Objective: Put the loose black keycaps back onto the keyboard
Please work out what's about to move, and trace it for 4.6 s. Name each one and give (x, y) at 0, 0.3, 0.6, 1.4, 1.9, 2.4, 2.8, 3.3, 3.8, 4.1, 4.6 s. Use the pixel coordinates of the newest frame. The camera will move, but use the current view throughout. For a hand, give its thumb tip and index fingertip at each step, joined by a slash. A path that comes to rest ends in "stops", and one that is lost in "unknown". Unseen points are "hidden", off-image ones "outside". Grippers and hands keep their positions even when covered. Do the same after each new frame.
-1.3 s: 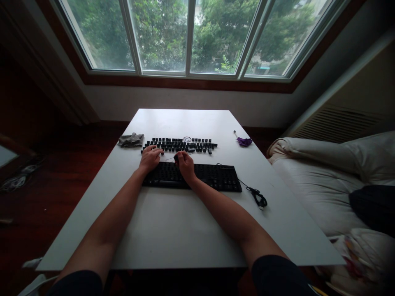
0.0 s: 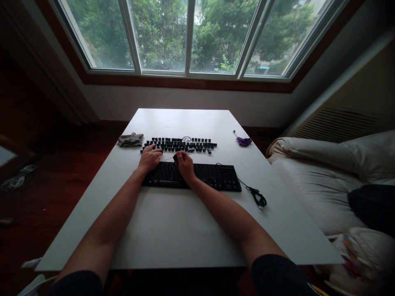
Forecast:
left hand: (159, 156)/(163, 155) (159, 155)/(163, 151) (160, 156)/(164, 151) (160, 155)/(165, 152) (159, 156)/(165, 152) (159, 156)/(165, 152) (161, 156)/(165, 153) (161, 156)/(165, 152) (159, 155)/(161, 148) (154, 153)/(156, 150) (157, 154)/(159, 151)

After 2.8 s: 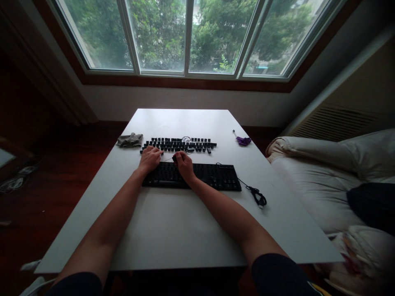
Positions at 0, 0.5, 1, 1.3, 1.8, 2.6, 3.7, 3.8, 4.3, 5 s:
left hand: (160, 156)/(165, 153) (161, 156)/(164, 152) (159, 155)/(161, 148) (154, 153)/(156, 150) (156, 154)/(158, 151) (158, 154)/(161, 151) (149, 151)/(152, 150) (150, 152)/(154, 151) (152, 153)/(156, 153) (153, 153)/(156, 153)

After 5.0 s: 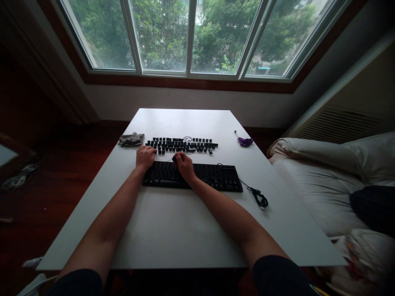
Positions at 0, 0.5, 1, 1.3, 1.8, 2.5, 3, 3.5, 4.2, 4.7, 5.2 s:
black keyboard: (193, 176) (193, 176) (193, 176) (193, 176) (193, 176) (193, 176) (193, 176) (193, 176) (198, 174) stops
wire keycap puller: (175, 159) (175, 159) (175, 159) (175, 159) (176, 160) (187, 176) (197, 172) (194, 171) (197, 165) (191, 158) (188, 162)
left hand: (154, 153)/(157, 152) (154, 153)/(157, 152) (152, 152)/(156, 151) (152, 151)/(156, 150) (157, 151)/(162, 151) (171, 168)/(173, 165) (172, 168)/(175, 165) (173, 169)/(175, 170) (179, 187)/(184, 177) (180, 180)/(179, 173) (180, 182)/(176, 176)
right hand: (177, 154)/(174, 159) (177, 154)/(175, 159) (177, 154)/(174, 159) (177, 154)/(174, 159) (178, 155)/(176, 160) (186, 175)/(185, 177) (192, 172)/(190, 173) (188, 171)/(186, 171) (192, 168)/(192, 168) (190, 162)/(187, 161) (187, 165)/(184, 163)

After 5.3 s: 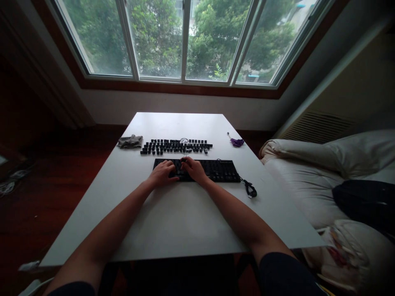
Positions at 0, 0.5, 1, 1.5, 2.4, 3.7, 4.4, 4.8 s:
wire keycap puller: (185, 160) (183, 162) (181, 167) (183, 164) (188, 160) stops
left hand: (178, 179)/(174, 174) (177, 180)/(174, 175) (178, 176)/(175, 174) (178, 175)/(178, 172) (178, 174)/(178, 170) stops
right hand: (182, 164)/(181, 162) (180, 168)/(179, 166) (178, 173)/(179, 174) (181, 169)/(181, 170) (185, 162)/(186, 165) stops

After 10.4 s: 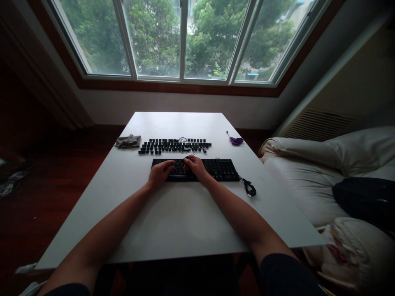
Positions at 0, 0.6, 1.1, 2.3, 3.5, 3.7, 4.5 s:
wire keycap puller: (188, 158) (188, 158) (188, 158) (187, 159) (186, 157) (186, 158) (179, 163)
left hand: (172, 167)/(174, 162) (171, 167)/(173, 162) (171, 168)/(173, 164) (164, 153)/(165, 151) (180, 160)/(182, 160) stops
right hand: (184, 160)/(187, 163) (184, 160)/(187, 162) (184, 160)/(187, 163) (185, 160)/(186, 163) (185, 159)/(186, 158) (184, 160)/(185, 159) (179, 169)/(178, 167)

